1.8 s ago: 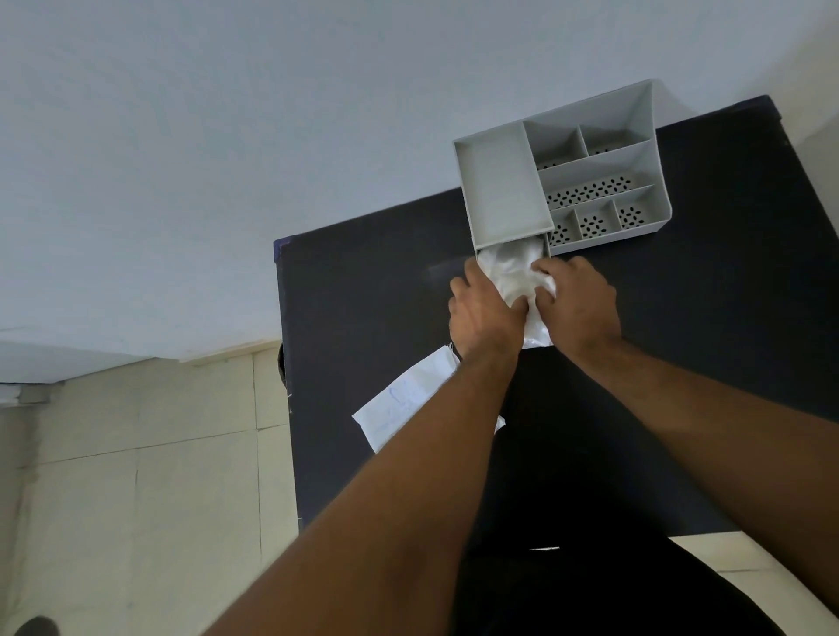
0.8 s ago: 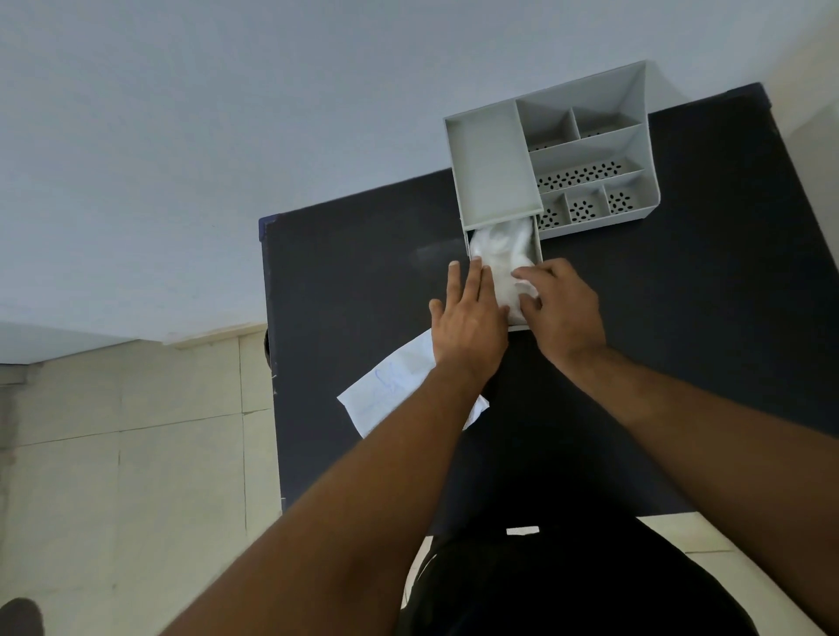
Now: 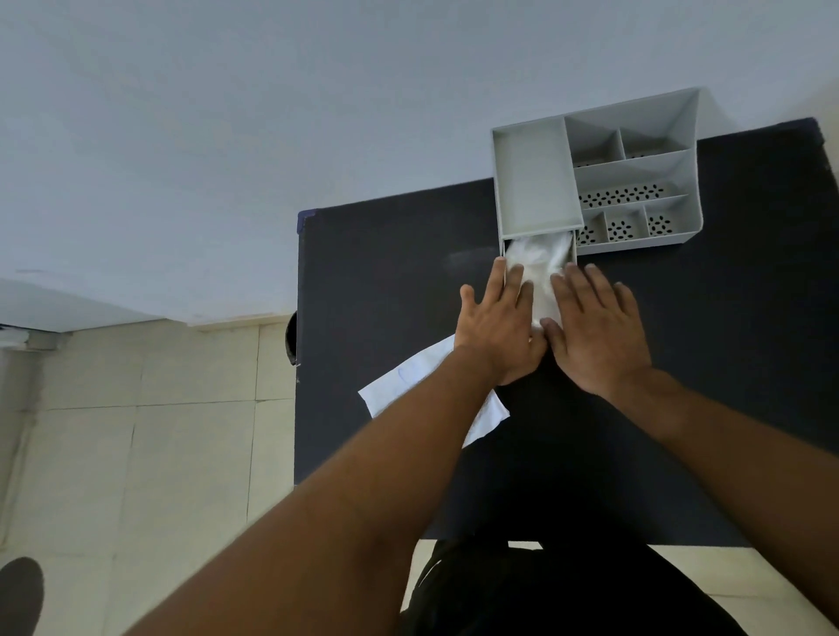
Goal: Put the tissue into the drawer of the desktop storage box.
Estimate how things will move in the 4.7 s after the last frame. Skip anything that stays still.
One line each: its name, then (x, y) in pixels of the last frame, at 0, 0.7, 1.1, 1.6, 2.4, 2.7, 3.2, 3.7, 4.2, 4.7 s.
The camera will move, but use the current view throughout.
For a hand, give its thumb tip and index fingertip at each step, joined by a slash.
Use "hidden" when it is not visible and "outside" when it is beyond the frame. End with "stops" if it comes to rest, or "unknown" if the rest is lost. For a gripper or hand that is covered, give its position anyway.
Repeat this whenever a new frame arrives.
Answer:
white tissue: (540, 273) (531, 267) (531, 265) (534, 261) (540, 259) stops
small grey plastic drawer: (541, 291) (541, 291) (541, 291) (541, 291) (540, 282) (541, 281) (542, 277) stops
left hand: (543, 322)/(522, 280) (541, 345)/(519, 261) (543, 345)/(520, 259) (537, 343)/(520, 259) (545, 321)/(528, 243) (546, 320)/(526, 247) (542, 307)/(530, 238) (526, 308)/(529, 260) (531, 313)/(529, 270) (523, 307)/(530, 258)
right hand: (547, 323)/(563, 277) (516, 307)/(541, 251) (522, 296)/(544, 250) (519, 307)/(536, 262) (538, 301)/(551, 263) (541, 301)/(550, 268) (547, 298)/(551, 266) (547, 319)/(545, 268) (557, 310)/(551, 268) (565, 301)/(549, 260)

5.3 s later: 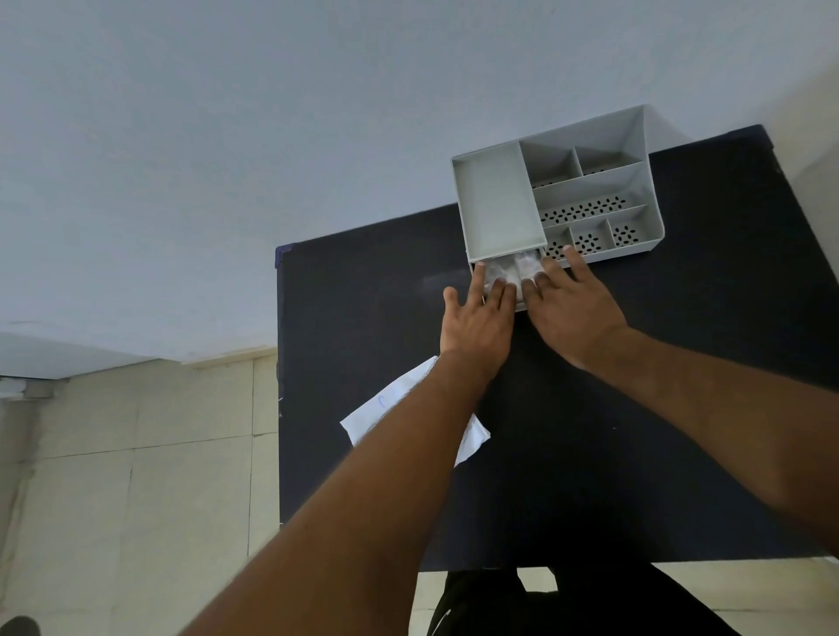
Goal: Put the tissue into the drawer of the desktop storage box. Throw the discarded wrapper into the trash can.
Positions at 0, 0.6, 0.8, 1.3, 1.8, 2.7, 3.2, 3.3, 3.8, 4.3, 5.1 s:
small grey plastic drawer: (515, 285) (515, 283) (518, 275) (511, 279) (511, 262) (506, 261) (506, 261) (506, 261) (506, 261) (506, 261) hidden
white paper wrapper: (399, 400) (399, 400) (399, 400) (399, 400) (399, 400) (399, 400) (400, 439) (401, 446) (369, 504) (299, 585) outside
left hand: (504, 322)/(506, 279) (505, 316)/(507, 274) (508, 313)/(512, 275) (494, 305)/(504, 276) (491, 280)/(495, 227) (481, 333)/(465, 285) (412, 454)/(375, 419) (414, 469)/(378, 428) (383, 496)/(380, 459) (304, 545)/(296, 550) outside
right hand: (535, 316)/(534, 277) (526, 310)/(519, 268) (530, 311)/(520, 271) (529, 303)/(526, 281) (532, 278)/(515, 232) (480, 331)/(479, 277) (426, 468)/(397, 404) (428, 467)/(394, 404) (365, 482)/(358, 482) (294, 581)/(297, 515) outside

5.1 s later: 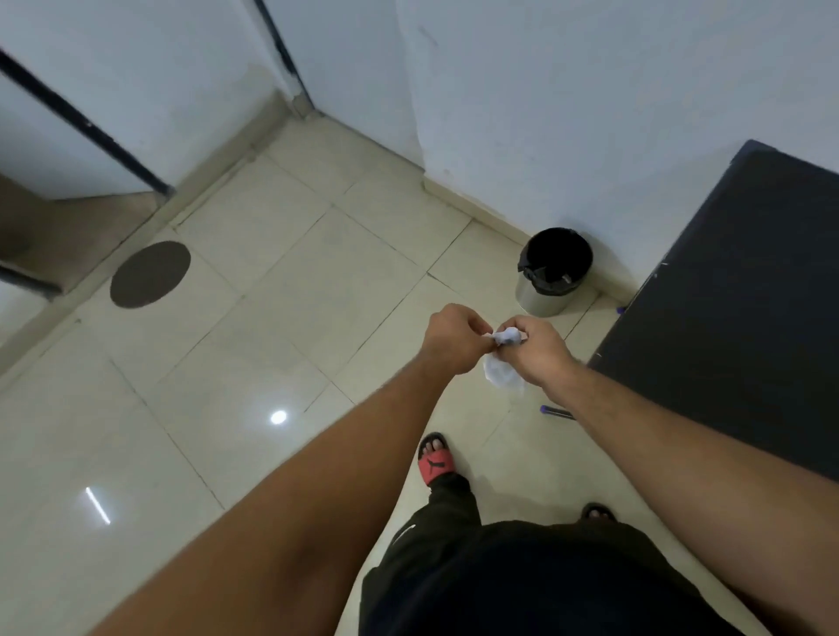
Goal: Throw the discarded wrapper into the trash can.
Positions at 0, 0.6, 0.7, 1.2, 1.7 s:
white paper wrapper: (505, 355) (510, 251) (517, 237) (563, 225) (559, 244)
left hand: (494, 339)/(487, 338) (506, 232)/(510, 237) (505, 220)/(514, 224) (528, 203)/(531, 199) (534, 225)/(539, 213)
right hand: (496, 342)/(496, 344) (510, 252)/(512, 243) (515, 235)/(521, 226) (561, 226)/(563, 216) (558, 240)/(564, 237)

